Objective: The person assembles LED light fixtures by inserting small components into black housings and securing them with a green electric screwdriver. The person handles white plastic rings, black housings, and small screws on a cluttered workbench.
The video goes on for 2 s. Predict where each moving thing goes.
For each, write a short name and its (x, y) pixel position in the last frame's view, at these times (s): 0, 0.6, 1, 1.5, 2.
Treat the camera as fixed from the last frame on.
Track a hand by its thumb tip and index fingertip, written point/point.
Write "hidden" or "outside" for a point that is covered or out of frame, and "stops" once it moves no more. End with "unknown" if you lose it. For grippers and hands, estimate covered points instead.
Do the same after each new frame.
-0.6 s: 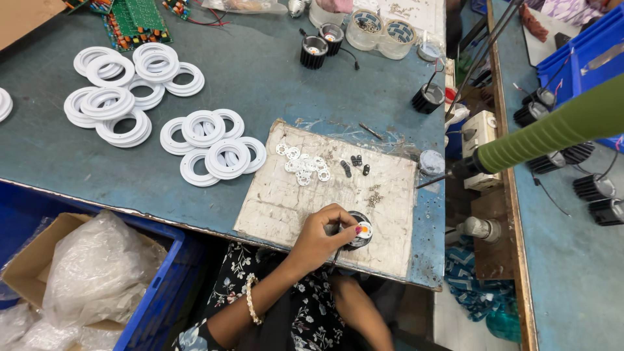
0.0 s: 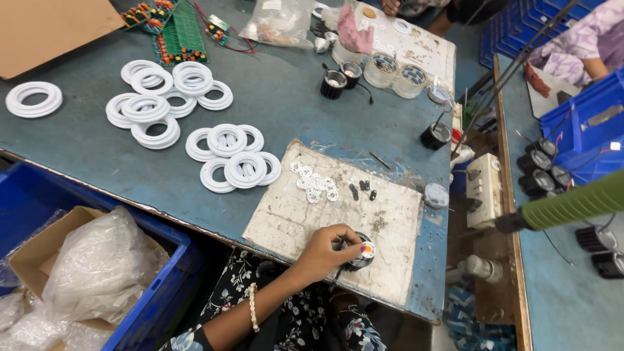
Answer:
right hand: (325, 257)/(334, 239) (314, 249)/(324, 235) (316, 253)/(327, 241) (280, 252)/(291, 239) (295, 254)/(306, 243)

